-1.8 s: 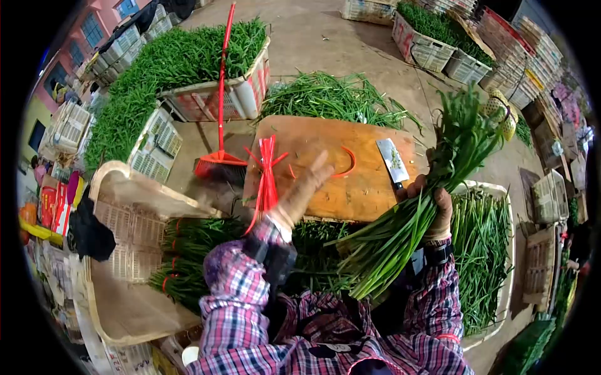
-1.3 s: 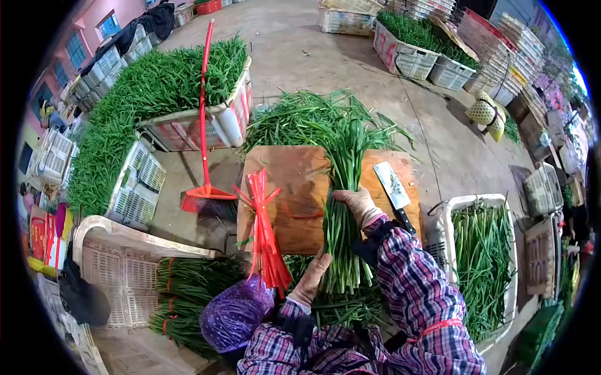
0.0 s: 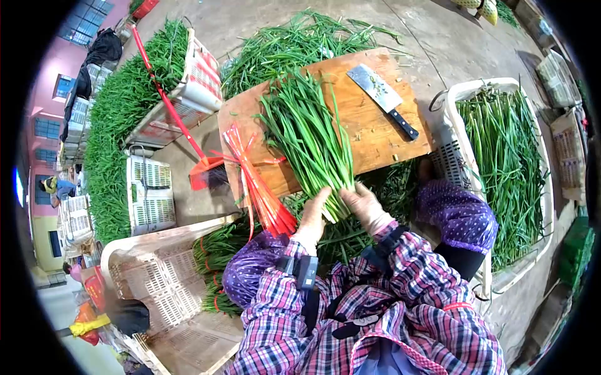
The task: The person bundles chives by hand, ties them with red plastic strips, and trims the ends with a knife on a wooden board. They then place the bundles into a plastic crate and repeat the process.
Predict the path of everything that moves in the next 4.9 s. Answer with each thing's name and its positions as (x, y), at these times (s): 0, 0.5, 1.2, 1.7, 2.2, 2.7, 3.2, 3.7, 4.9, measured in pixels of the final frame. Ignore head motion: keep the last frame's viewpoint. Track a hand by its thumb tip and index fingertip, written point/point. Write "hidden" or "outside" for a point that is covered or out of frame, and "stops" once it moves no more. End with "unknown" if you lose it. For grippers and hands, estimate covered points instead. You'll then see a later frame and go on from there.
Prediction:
bunch of green chives: (310, 142) (317, 122) (313, 119) (313, 118) (303, 110) (303, 116) stops
single chive stalk: hidden hidden hidden hidden (344, 91) (350, 95) (358, 101) (365, 99) (364, 74)
left hand: (323, 184)/(331, 186) (336, 164)/(339, 168) (325, 171)/(325, 161) (338, 178)/(340, 159) (343, 169)/(343, 151) (331, 164)/(332, 154) (335, 167)/(334, 154) (334, 166)/(338, 147) (332, 165)/(332, 151)
right hand: (344, 186)/(346, 178) (347, 164)/(347, 154) (363, 164)/(372, 152) (359, 171)/(366, 152) (340, 188)/(340, 169) (362, 162)/(361, 156) (360, 169)/(371, 165) (379, 156)/(379, 160) (345, 143)/(348, 141)

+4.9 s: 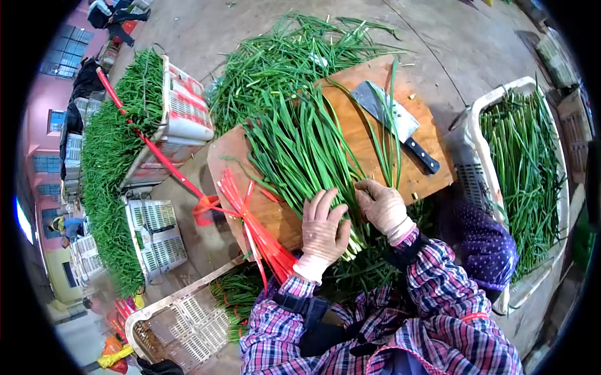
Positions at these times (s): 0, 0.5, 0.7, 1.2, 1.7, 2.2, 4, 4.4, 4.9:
single chive stalk: hidden (342, 146) (340, 142) (364, 148) (356, 162) (356, 164) hidden hidden hidden
left hand: (345, 219)/(344, 205) (346, 222)/(350, 201) (349, 226)/(358, 211) (358, 220)/(355, 213) (362, 216)/(358, 203) (359, 226)/(352, 217) (375, 292)/(401, 281) (342, 276)/(346, 270) (357, 210)/(345, 197)
right hand: (358, 190)/(361, 185) (338, 150)/(349, 147) (339, 147)/(347, 144) (365, 139)/(366, 137) (357, 154)/(358, 156) (371, 157)/(371, 162) (466, 342)/(465, 343) (552, 292)/(556, 282) (442, 236)/(443, 206)

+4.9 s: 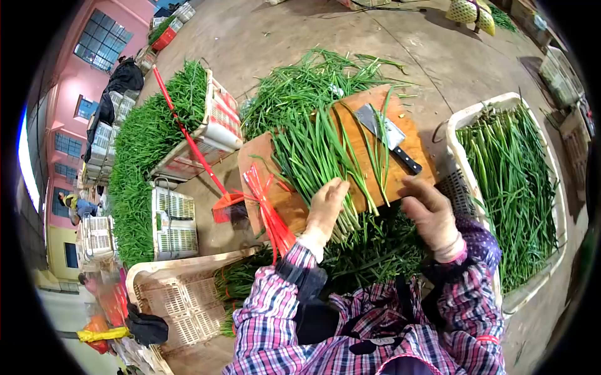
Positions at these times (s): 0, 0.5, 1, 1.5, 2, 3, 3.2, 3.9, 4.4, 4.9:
bunch of green chives: (317, 167) (317, 167) (319, 166) (330, 168) (330, 166) (331, 167) (331, 163) stops
left hand: (343, 180)/(339, 179) (330, 191)/(331, 176) (316, 189)/(315, 176) (323, 196)/(319, 185) (324, 192)/(324, 181) (350, 198)/(350, 181) (350, 199)/(349, 181) unknown
right hand: (407, 199)/(407, 177) (341, 177)/(344, 165) (346, 194)/(349, 159) (371, 183)/(379, 154) (372, 177)/(375, 164) (367, 184)/(376, 178) (368, 183)/(377, 180) (382, 174)/(386, 171) (364, 176)/(373, 168) (375, 177)/(384, 172)

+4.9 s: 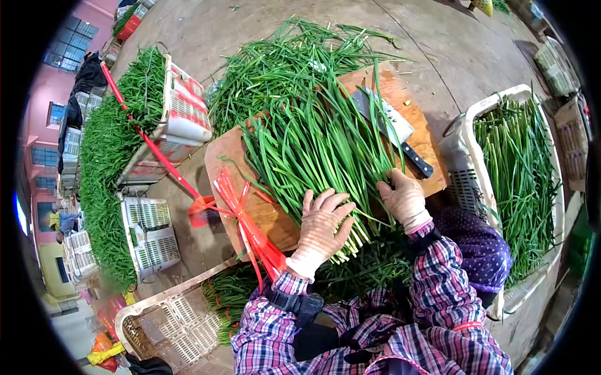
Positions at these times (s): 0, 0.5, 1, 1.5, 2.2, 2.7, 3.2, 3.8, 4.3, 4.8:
thin chive stalk: hidden (334, 184) (329, 184) (326, 188) (311, 185) (295, 192) (377, 231) hidden hidden hidden
left hand: (351, 218)/(354, 204) (333, 180)/(337, 180) (322, 174)/(328, 177) (318, 178)/(325, 179) (318, 182)/(323, 181) (294, 187)/(301, 185) (385, 250)/(382, 241) (275, 223)/(280, 213) (282, 222)/(282, 209) (296, 214)/(297, 204)
right hand: (379, 183)/(389, 175) (365, 201)/(373, 191) (355, 204)/(360, 189) (357, 203)/(362, 197) (362, 193)/(368, 197) (375, 182)/(384, 166) (378, 246)/(372, 230) (530, 299)/(526, 301) (520, 311)/(523, 306) (343, 234)/(357, 176)

